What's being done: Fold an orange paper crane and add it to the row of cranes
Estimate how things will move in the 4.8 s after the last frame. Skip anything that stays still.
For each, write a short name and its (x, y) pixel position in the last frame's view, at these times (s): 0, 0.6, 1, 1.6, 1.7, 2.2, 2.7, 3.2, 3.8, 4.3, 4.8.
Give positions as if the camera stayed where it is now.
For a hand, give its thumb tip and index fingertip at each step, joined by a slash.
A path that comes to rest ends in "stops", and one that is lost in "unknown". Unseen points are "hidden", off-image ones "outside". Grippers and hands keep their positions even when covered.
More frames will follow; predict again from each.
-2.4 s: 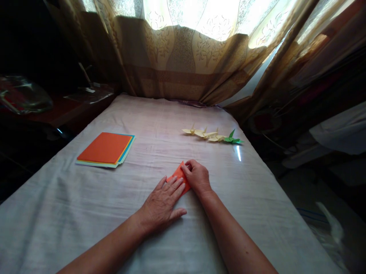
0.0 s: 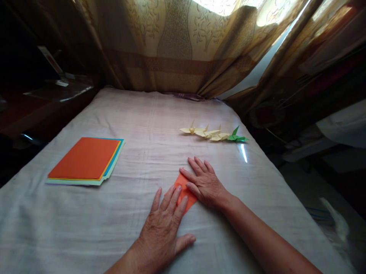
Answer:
left hand: (192, 239)/(188, 200) (193, 236)/(188, 198) (193, 260)/(186, 210) (168, 190)/(178, 186) (170, 183)/(182, 181) (176, 179)/(181, 178) (178, 182)/(183, 178) (179, 180)/(183, 178) (178, 179)/(183, 178) (182, 187)/(183, 178) (184, 189)/(183, 179)
right hand: (185, 184)/(180, 170) (186, 193)/(178, 179) (186, 186)/(179, 172) (187, 203)/(179, 188) (186, 204)/(179, 188) (179, 213)/(174, 197) (178, 211)/(174, 198) (174, 204)/(173, 190) (177, 224)/(175, 200) (186, 259)/(177, 222) (198, 199)/(191, 186)

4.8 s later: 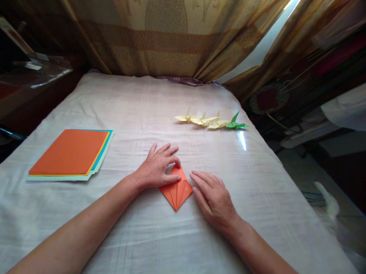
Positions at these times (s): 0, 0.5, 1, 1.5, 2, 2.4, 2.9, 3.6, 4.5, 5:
folded orange origami paper: (176, 187) (177, 187) (175, 189) (182, 187) stops
left hand: (178, 180)/(177, 170) (180, 186)/(180, 153) (176, 182)/(175, 172) (180, 174)/(174, 176) (181, 176)/(178, 179) (178, 172)/(180, 173) (178, 172)/(179, 171) (181, 176)/(184, 160) (171, 185)/(179, 174) (176, 186)/(176, 179)
right hand: (193, 190)/(186, 177) (190, 172)/(183, 171) (190, 176)/(183, 174) (189, 181)/(185, 180) (190, 178)/(186, 179) (193, 175)/(188, 174) (186, 189)/(183, 174) (196, 214)/(191, 191) (199, 212)/(193, 195) (194, 201)/(189, 193)

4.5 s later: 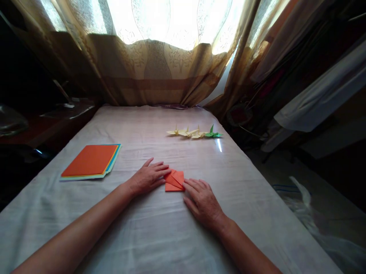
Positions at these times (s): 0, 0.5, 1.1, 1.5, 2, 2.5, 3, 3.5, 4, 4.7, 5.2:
left hand: (165, 180)/(171, 172) (169, 179)/(169, 176) (168, 173)/(172, 168) (169, 176)/(174, 174) (171, 192)/(172, 187) (166, 184)/(165, 187) (162, 183)/(164, 179) (160, 177)/(164, 176) (162, 176)/(163, 177) (163, 176)/(163, 175) (163, 176)/(171, 173)
right hand: (186, 197)/(181, 185) (182, 189)/(178, 184) (187, 177)/(183, 181) (186, 188)/(180, 182) (184, 188)/(179, 187) (183, 183)/(176, 179) (181, 178)/(177, 178) (178, 176)/(173, 175) (176, 175)/(175, 178) (174, 174)/(174, 171) (180, 172)/(174, 172)

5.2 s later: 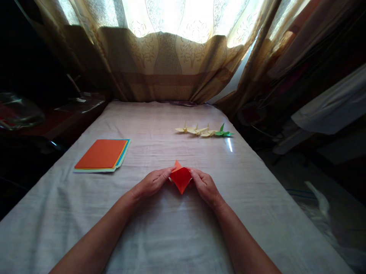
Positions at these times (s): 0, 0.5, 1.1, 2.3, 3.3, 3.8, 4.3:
left hand: (173, 173)/(180, 171) (173, 170)/(176, 177) (176, 172)/(179, 170) (178, 169)/(179, 170) (179, 174)/(181, 173) (181, 176)/(181, 173) (177, 177)/(180, 174)
right hand: (190, 170)/(183, 170) (188, 172)/(180, 169) (186, 173)/(179, 172) (180, 177)/(179, 169) (187, 174)/(183, 173) (189, 173)/(185, 174) (190, 176)/(185, 174)

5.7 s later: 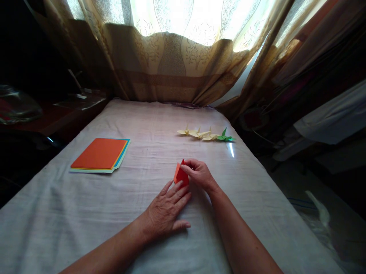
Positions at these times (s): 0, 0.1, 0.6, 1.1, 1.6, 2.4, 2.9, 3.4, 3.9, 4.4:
left hand: (190, 228)/(192, 195) (190, 227)/(192, 196) (188, 222)/(191, 192) (188, 221)/(188, 192) (189, 222)/(190, 190) (176, 181)/(179, 175) (177, 180)/(181, 177) (175, 175)/(174, 177) (174, 174)/(178, 168) (175, 176)/(182, 170)
right hand: (182, 165)/(180, 169) (182, 167)/(180, 170) (188, 175)/(183, 174) (187, 181)/(181, 174) (185, 171)/(180, 172) (187, 179)/(182, 175) (187, 180)/(181, 176) (187, 173)/(187, 179) (186, 173)/(188, 178) (188, 175)/(183, 175)

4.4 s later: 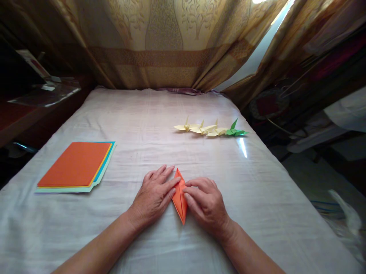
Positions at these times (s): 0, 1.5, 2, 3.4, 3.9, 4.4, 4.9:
left hand: (173, 189)/(181, 179) (177, 191)/(184, 179) (180, 192)/(184, 178) (180, 238)/(187, 214) (184, 247)/(188, 224) (187, 252)/(188, 228) (187, 254)/(187, 228)
right hand: (189, 193)/(182, 192) (185, 247)/(177, 218) (186, 225)/(182, 200) (182, 208)/(174, 185) (183, 185)/(174, 170) (177, 177)/(177, 157) unknown

